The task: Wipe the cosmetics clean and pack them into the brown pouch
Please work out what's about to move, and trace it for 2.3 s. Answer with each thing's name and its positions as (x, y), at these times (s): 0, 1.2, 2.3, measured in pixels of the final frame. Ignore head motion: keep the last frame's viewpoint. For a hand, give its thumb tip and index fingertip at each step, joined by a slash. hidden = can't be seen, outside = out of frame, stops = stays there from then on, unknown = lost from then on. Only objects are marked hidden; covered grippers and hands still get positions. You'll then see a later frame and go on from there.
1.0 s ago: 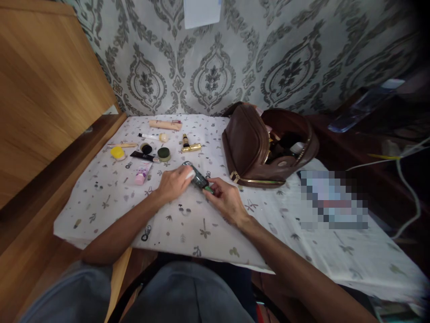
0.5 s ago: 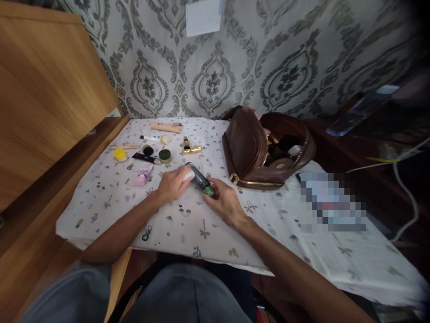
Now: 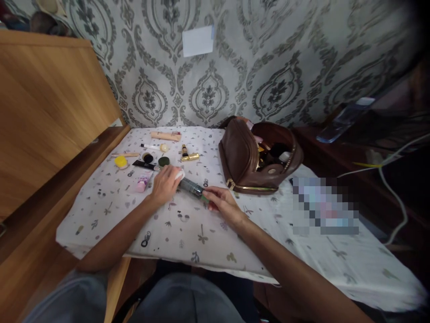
clear green bottle with green cap: (191, 188) (186, 183) (234, 189)
white wipe: (179, 176) (169, 179) (226, 185)
left hand: (182, 177)/(183, 173) (170, 160)/(173, 165) (231, 198)/(233, 180)
right hand: (201, 192)/(201, 193) (200, 198)/(196, 185) (242, 187)/(243, 189)

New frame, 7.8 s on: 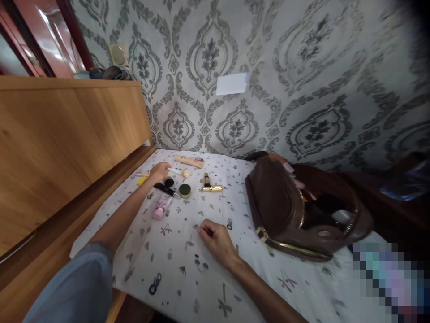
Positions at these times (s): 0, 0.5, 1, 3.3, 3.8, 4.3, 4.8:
white wipe: hidden hidden hidden (200, 209) (206, 206) (226, 232) (199, 205)
black cosmetic tube: (166, 189) (166, 192) hidden (224, 218) (218, 227) (213, 221) (213, 225)
left hand: (167, 170)/(171, 170) (161, 191)/(165, 189) unknown
right hand: (198, 227)/(202, 237) (197, 230)/(199, 237) (200, 222)/(194, 216) (229, 227)/(235, 230) (227, 235)/(225, 233) (228, 235)/(227, 234) (227, 236)/(228, 236)

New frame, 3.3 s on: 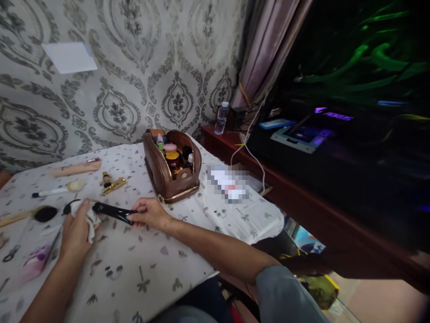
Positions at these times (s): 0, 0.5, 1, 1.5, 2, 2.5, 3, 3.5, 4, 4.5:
white wipe: (89, 221) (96, 212) (129, 220) (97, 214) (92, 220) (92, 219) (94, 228) (106, 224) (119, 223) (130, 220)
black cosmetic tube: (114, 212) (121, 221) (115, 219) (120, 222) (119, 225) (120, 221) (109, 230) (114, 217) (126, 220) (101, 227)
left hand: (92, 199)/(94, 205) (96, 206)/(99, 199) (130, 219)/(133, 219) (100, 209)/(101, 214) (91, 203)/(90, 220) (78, 203)/(90, 206) (85, 205)/(105, 206) (110, 211)/(119, 215) (119, 224)/(122, 217) (125, 223)/(132, 217)
right hand: (117, 218)/(132, 214) (134, 221)/(131, 221) (135, 220)/(134, 220) (134, 222)/(133, 222) (130, 230)/(127, 226) (129, 229)/(129, 227) (105, 252)/(125, 237) (111, 236)/(127, 234) (133, 217)/(129, 219) (133, 221)/(135, 224)

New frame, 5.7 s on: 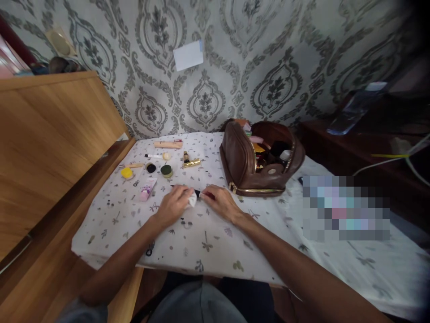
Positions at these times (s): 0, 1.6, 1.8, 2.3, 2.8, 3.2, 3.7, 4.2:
white wipe: (192, 199) (170, 191) (170, 190) (197, 196) (190, 194) (176, 187) (174, 187) (199, 199)
black cosmetic tube: (196, 194) (187, 192) (187, 192) (178, 188) (195, 194) (189, 191) (187, 191) (177, 188)
left hand: (186, 198)/(194, 189) (166, 190)/(172, 186) (166, 189)/(173, 184) (188, 196)/(199, 187) (186, 193)/(192, 187) (173, 188)/(182, 183) (169, 187)/(179, 183) (194, 201)/(201, 191)

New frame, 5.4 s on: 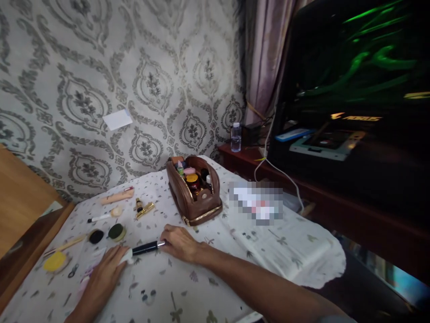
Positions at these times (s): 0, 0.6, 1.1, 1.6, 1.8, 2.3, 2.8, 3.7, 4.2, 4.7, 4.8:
white wipe: (127, 257) (128, 255) (137, 239) (133, 238) (150, 241) (152, 251) (126, 258) (151, 249) (129, 249) (123, 253) (123, 251)
black cosmetic tube: (145, 248) (144, 250) (153, 255) (149, 249) (128, 259) (129, 255) (143, 250) (135, 249) (145, 246) (141, 247) (141, 248)
left hand: (122, 259)/(129, 249) (117, 264)/(135, 242) (137, 244)/(143, 235) (134, 240)/(139, 227) (151, 244)/(153, 225) (149, 253)/(156, 252) (124, 261)/(132, 257) (146, 254)/(155, 249) (125, 253)/(132, 248) (123, 250)/(128, 245) (123, 250)/(128, 244)

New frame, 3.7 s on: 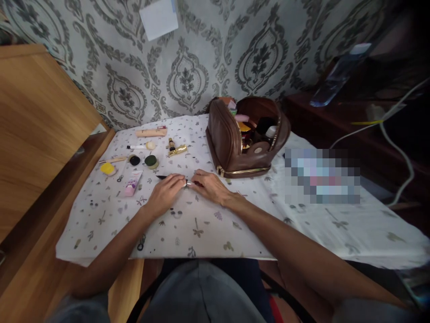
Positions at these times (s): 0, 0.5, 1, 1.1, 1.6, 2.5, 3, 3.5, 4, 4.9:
white wipe: (184, 184) (165, 178) (159, 179) (160, 178) (187, 183) (165, 178) (171, 183) (188, 191) (192, 183) (213, 169)
black cosmetic tube: (169, 179) (178, 180) (175, 180) (174, 180) (167, 178) (178, 179) (175, 169) (174, 161) (186, 155) (346, 63)
left hand: (180, 186)/(188, 185) (161, 180)/(167, 178) (159, 177)/(163, 175) (159, 177)/(163, 174) (183, 187)/(191, 185) (164, 179)/(169, 178) (173, 177)/(174, 176) (188, 171)/(188, 168) (197, 170)/(196, 163) (222, 166)/(215, 158)
right hand: (190, 185)/(193, 187) (190, 184)/(192, 185) (190, 187)/(192, 185) (190, 186)/(193, 185) (191, 183)/(192, 184) (191, 184)/(189, 184) (187, 176)/(191, 181) (186, 178)/(187, 181) (201, 170)/(201, 151) (360, 48)/(368, 35)

